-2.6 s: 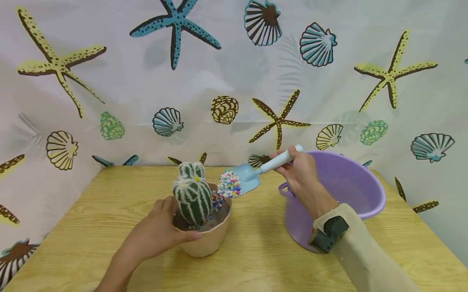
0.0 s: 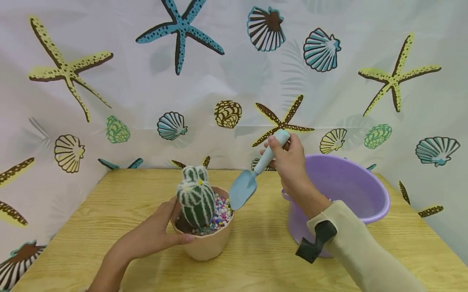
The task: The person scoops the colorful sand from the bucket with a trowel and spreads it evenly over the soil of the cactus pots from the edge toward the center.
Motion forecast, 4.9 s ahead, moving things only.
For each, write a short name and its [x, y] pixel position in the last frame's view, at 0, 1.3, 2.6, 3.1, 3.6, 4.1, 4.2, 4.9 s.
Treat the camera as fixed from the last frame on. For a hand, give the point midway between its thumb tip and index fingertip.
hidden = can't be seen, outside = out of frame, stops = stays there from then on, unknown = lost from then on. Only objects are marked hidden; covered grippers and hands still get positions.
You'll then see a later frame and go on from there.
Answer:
light blue plastic trowel: [254, 174] [246, 185] [269, 180] [290, 176] [304, 173] [320, 171] [323, 170] [340, 170]
left hand: [181, 204] [180, 207] [180, 209] [179, 215] [186, 219] [211, 231] [218, 233] [247, 220]
right hand: [257, 137] [249, 149] [279, 150] [300, 147] [314, 147] [332, 145] [334, 144] [349, 145]

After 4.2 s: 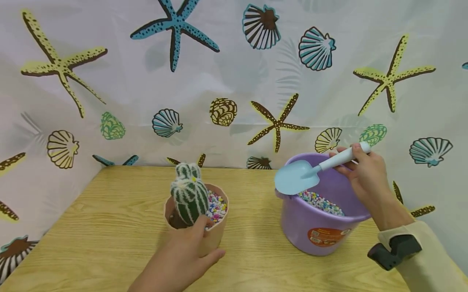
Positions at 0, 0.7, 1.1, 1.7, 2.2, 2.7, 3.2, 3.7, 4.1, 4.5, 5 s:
light blue plastic trowel: [317, 169] [333, 169] [332, 173] [334, 176] [330, 184] [329, 183] [335, 181] [339, 177] [337, 178] [324, 176] [317, 179]
left hand: [211, 230] [239, 217] [250, 205] [259, 191] [268, 187] [277, 183] stops
right hand: [328, 143] [343, 144] [339, 148] [334, 147] [325, 154] [322, 155] [333, 154] [331, 151] [330, 153] [319, 150] [314, 151]

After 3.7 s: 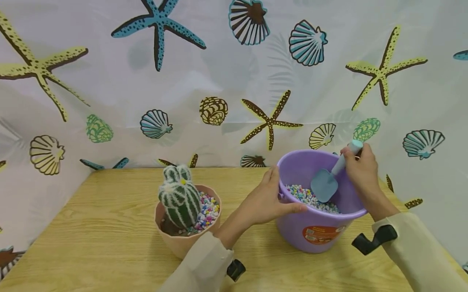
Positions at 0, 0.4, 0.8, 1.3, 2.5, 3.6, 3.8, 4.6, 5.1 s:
light blue plastic trowel: [333, 174] [331, 175] [318, 174] [310, 177] [321, 180] [324, 173] [325, 171] [317, 183] [319, 181]
right hand: [325, 148] [323, 150] [312, 147] [307, 148] [319, 150] [327, 148] [329, 148] [314, 154] [318, 152]

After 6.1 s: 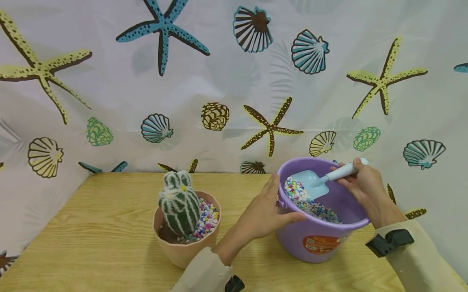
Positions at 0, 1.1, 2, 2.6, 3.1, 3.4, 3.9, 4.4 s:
light blue plastic trowel: [325, 178] [330, 177] [331, 175] [321, 176] [310, 177] [304, 179] [298, 178] [298, 178]
left hand: [272, 187] [227, 214] [181, 230] [161, 217] [161, 209] [161, 210] [164, 213] [169, 214]
right hand: [331, 157] [338, 156] [341, 157] [334, 156] [324, 157] [316, 157] [311, 156] [311, 157]

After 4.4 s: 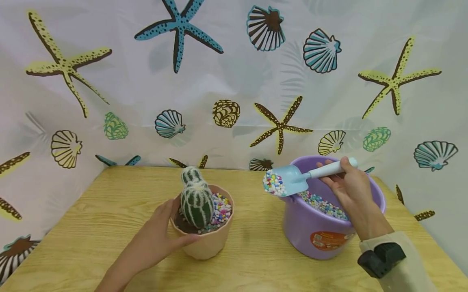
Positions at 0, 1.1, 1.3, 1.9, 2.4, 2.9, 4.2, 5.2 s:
light blue plastic trowel: [306, 175] [301, 176] [300, 175] [297, 175] [288, 175] [279, 177] [267, 179] [259, 183]
right hand: [320, 155] [315, 154] [314, 154] [312, 154] [301, 152] [289, 154] [279, 153] [265, 150]

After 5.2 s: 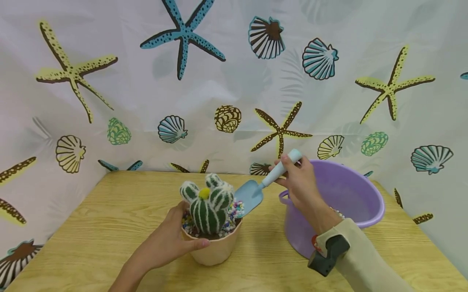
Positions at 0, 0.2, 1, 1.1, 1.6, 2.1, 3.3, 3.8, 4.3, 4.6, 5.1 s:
light blue plastic trowel: [261, 186] [260, 184] [252, 186] [253, 187] [260, 182] [273, 176] [313, 169] [335, 168] [349, 172] [349, 178] [350, 183]
right hand: [266, 154] [264, 151] [253, 151] [254, 151] [261, 147] [275, 142] [324, 140] [347, 140] [357, 146] [353, 149] [339, 153]

